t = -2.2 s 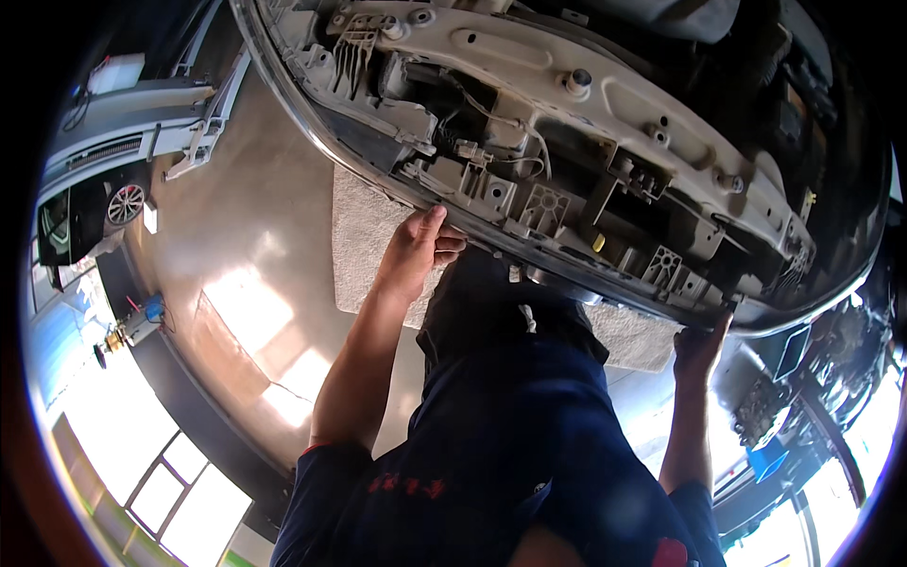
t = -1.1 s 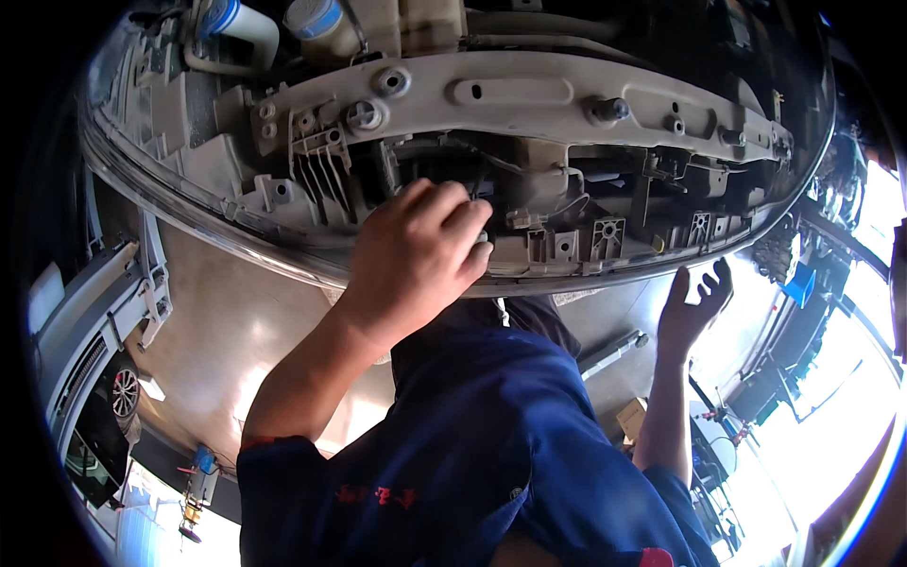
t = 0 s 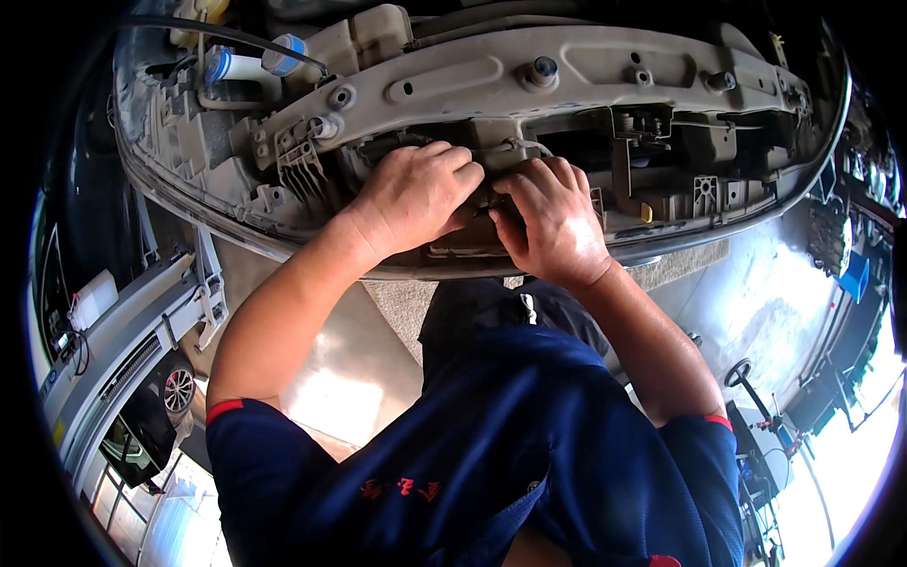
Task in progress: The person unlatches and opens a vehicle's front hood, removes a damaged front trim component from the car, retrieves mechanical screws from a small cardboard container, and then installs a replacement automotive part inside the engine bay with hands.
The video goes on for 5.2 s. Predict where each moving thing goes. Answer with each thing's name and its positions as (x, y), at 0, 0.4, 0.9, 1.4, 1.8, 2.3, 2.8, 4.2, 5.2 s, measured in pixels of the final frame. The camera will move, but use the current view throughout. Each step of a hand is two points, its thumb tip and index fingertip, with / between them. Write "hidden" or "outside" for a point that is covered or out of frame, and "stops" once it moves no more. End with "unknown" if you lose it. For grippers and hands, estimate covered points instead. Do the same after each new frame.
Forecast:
left hand: (450, 214)/(463, 183) (449, 213)/(464, 181) (458, 213)/(460, 186) (461, 211)/(465, 183) (468, 220)/(464, 185) (468, 213)/(460, 187) (464, 217)/(459, 190) (465, 231)/(457, 200) (452, 241)/(450, 210)
right hand: (505, 212)/(506, 187) (507, 211)/(508, 186) (504, 215)/(507, 189) (504, 216)/(507, 189) (504, 215)/(509, 190) (505, 214)/(510, 189) (507, 218)/(512, 192) (509, 234)/(504, 200) (510, 234)/(509, 200)

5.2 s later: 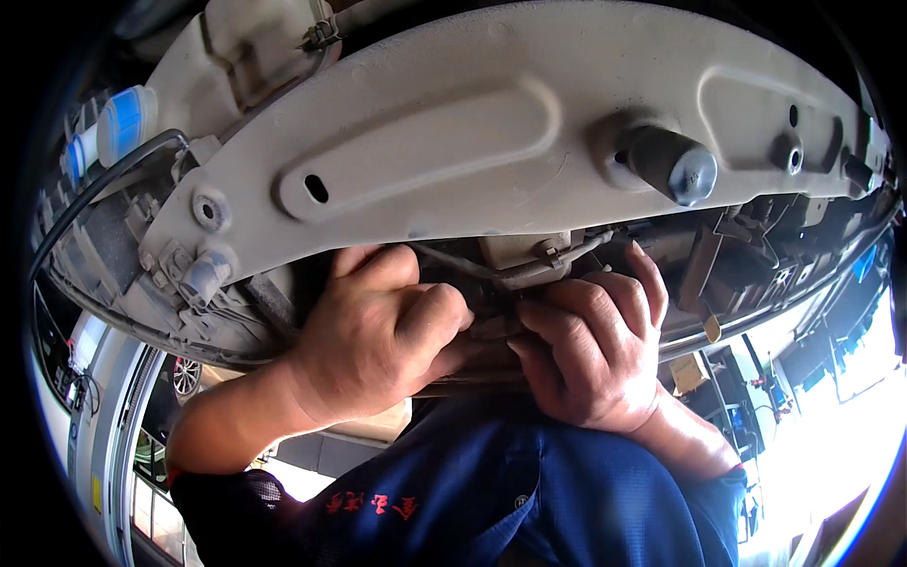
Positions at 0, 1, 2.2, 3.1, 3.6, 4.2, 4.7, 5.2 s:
small wiring connector: (492, 320) (491, 322) (521, 311) (509, 312) (506, 326) stops
left hand: (451, 348)/(445, 324) (464, 347)/(466, 316) (495, 302)/(518, 284) (471, 310)/(526, 264) (470, 313)/(535, 260) (470, 289)/(552, 251) (447, 301)/(540, 268) (450, 304)/(576, 275)
right hand: (531, 342)/(534, 309) (527, 336)/(524, 295) (533, 311)/(548, 282) (674, 299)/(675, 305) (661, 316)/(642, 309) (453, 391)/(445, 370) (551, 391)/(588, 375) (580, 366)/(588, 354)

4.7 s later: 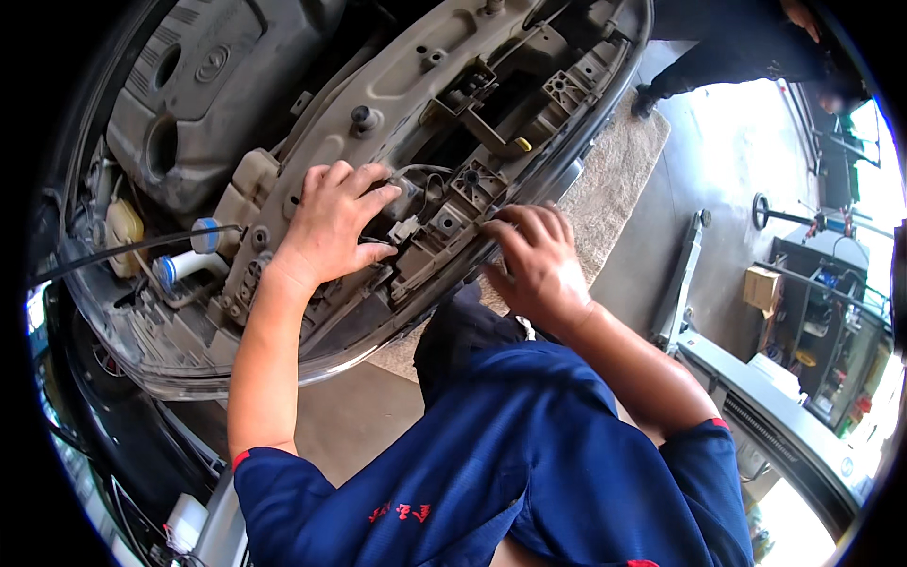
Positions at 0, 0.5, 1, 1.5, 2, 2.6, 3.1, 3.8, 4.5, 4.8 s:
left hand: (384, 247)/(396, 190) (384, 246)/(409, 179) (465, 185)/(459, 171) outside outside outside outside outside outside outside
right hand: (488, 269)/(480, 228) (577, 297)/(578, 285) (634, 359)/(632, 358) (654, 348)/(650, 347) (694, 284)/(689, 282) (705, 250)/(700, 251) (708, 177)/(701, 176) (690, 61)/(687, 64) outside outside

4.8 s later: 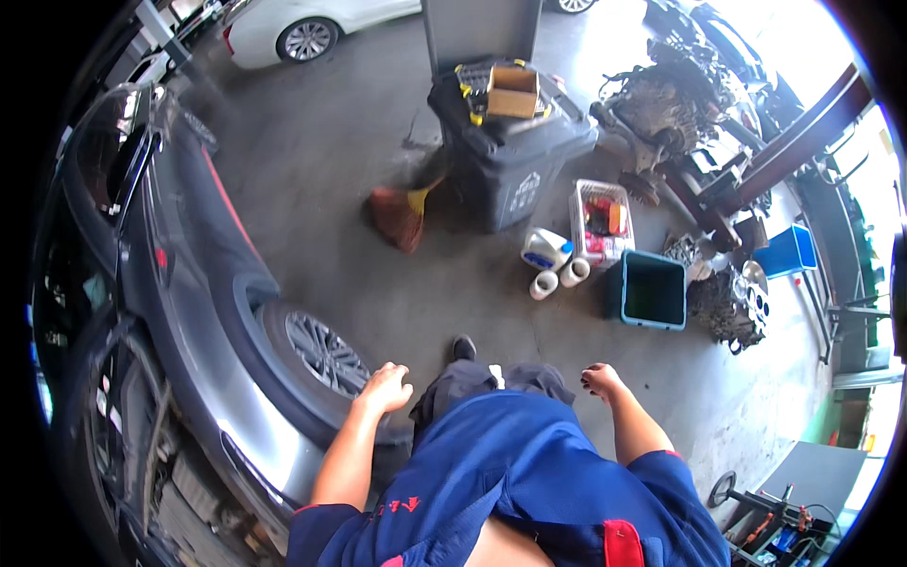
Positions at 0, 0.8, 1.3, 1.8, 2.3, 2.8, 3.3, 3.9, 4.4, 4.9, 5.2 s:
small cardboard box of screws: (513, 92) (518, 90) (591, 102) (586, 130) (581, 127) (577, 113) (562, 94) (565, 97) (567, 99) (523, 83) (513, 82)
thin metal socket wrench handle: hidden hidden (503, 109) (503, 109) (503, 109) (503, 109) (503, 109) (514, 113) (515, 115) (455, 101) (428, 133)
chrome deep socket: hidden hidden hidden hidden hidden (516, 81) (476, 82) hidden hidden hidden hidden
left hand: (408, 383)/(405, 369) (384, 268)/(384, 272) (472, 109)/(474, 110) (514, 108)/(515, 106) (521, 105)/(522, 101) (509, 80)/(506, 78) (476, 84)/(481, 85) (503, 122)/(500, 117) (500, 117)/(499, 116) (446, 105)/(453, 110) (420, 136)/(431, 140)
right hand: (584, 372)/(583, 373) (536, 112)/(538, 105) (599, 132)/(601, 128) (588, 156)/(591, 152) (582, 151)/(585, 149) (580, 138)/(583, 134) (568, 115)/(571, 112) (569, 118)/(572, 115) (574, 120)/(577, 116) (536, 99)/(538, 96) (489, 92)/(477, 75)

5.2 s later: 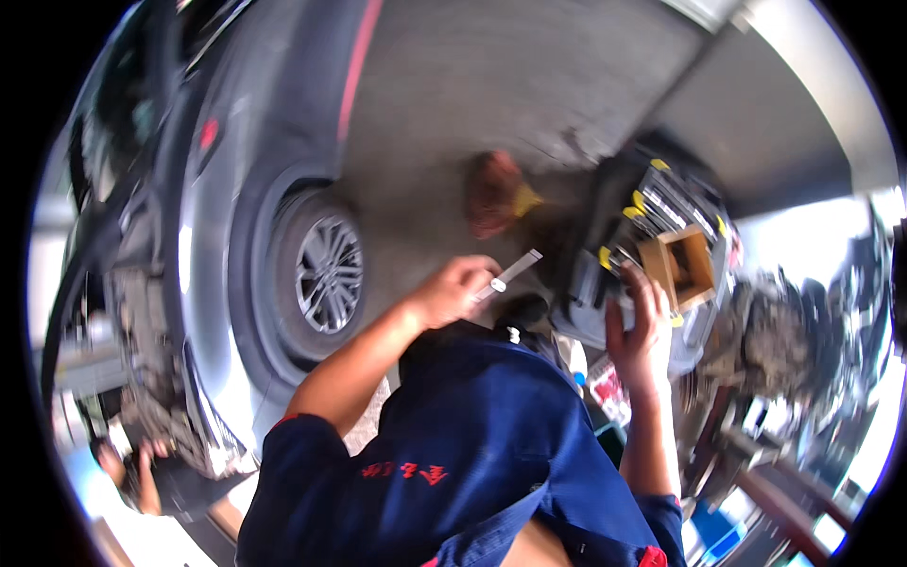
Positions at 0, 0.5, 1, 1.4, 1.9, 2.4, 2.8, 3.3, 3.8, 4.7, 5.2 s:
thin metal socket wrench handle: (510, 272) (336, 380) (248, 400) (222, 424) (177, 424) (186, 364) hidden hidden hidden hidden hidden
chrome deep socket: hidden hidden (253, 414) (222, 433) (178, 430) hidden hidden hidden hidden hidden hidden
left hand: (496, 272)/(504, 285) (326, 356)/(342, 363) (255, 419)/(247, 404) (232, 431)/(203, 429) (189, 434)/(166, 425) (200, 389)/(199, 385) (207, 377)/(201, 371) (205, 370)/(199, 359) (206, 370)/(199, 360) (191, 362)/(199, 358) (188, 361)/(198, 357)
right hand: (614, 306)/(630, 271) (329, 389)/(340, 376) (248, 406)/(243, 398) (223, 427)/(222, 421) (181, 432)/(176, 426) (186, 369)/(187, 363) (196, 369)/(195, 364) (198, 369)/(195, 360) (200, 368)/(193, 361) (208, 362)/(207, 356) (192, 354)/(195, 350)

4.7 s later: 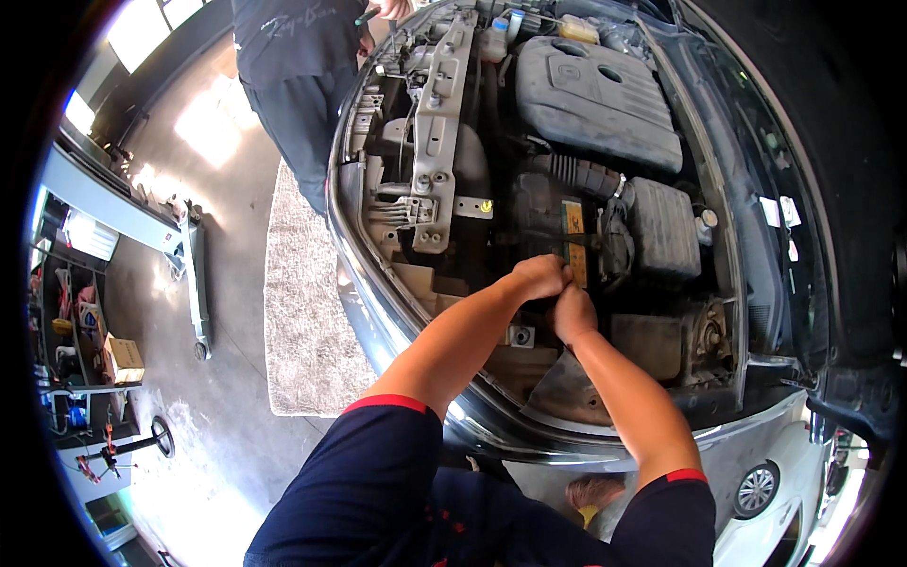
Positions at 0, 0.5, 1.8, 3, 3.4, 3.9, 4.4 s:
thin metal socket wrench handle: hidden hidden (588, 262) (541, 279) (563, 248) (543, 298) (572, 247)
left hand: (568, 271)/(560, 274) (568, 261)/(560, 269) (525, 289)/(534, 267) (521, 292)/(523, 272) stops
right hand: (556, 303)/(561, 294) (578, 278)/(578, 280) (554, 268)/(554, 280) (560, 277)/(560, 277) (557, 271)/(563, 281) (564, 283)/(555, 277) (570, 269)/(574, 279)

